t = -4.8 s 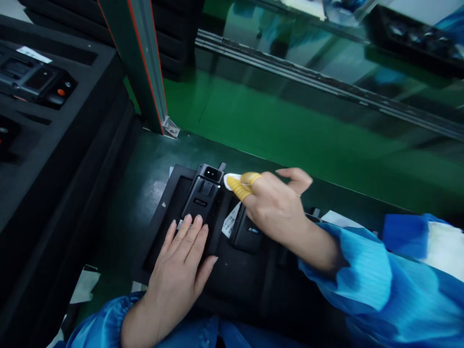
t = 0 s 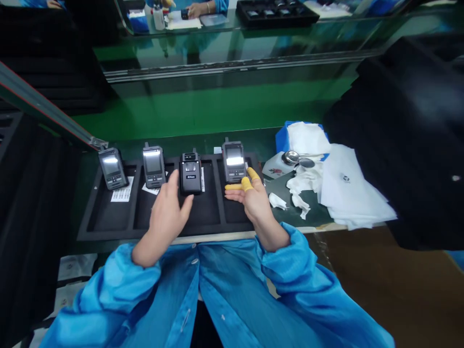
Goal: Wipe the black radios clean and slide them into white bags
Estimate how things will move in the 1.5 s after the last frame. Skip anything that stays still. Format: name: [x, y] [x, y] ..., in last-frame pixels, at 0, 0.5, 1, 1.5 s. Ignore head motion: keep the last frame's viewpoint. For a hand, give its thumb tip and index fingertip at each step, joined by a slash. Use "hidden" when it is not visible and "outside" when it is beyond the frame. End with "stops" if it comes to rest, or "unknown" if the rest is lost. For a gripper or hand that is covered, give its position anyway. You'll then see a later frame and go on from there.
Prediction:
black radio: [191, 174] [192, 169] [195, 171] [192, 158]
small white wiping cloth: [278, 201] [278, 201] [283, 198] [305, 198]
left hand: [188, 195]/[174, 170] [206, 189]/[188, 157] [216, 187]/[188, 156] [195, 168]/[185, 158]
right hand: [242, 178]/[244, 169] [297, 195]/[298, 183] [283, 200]/[280, 199] [302, 202]/[306, 195]

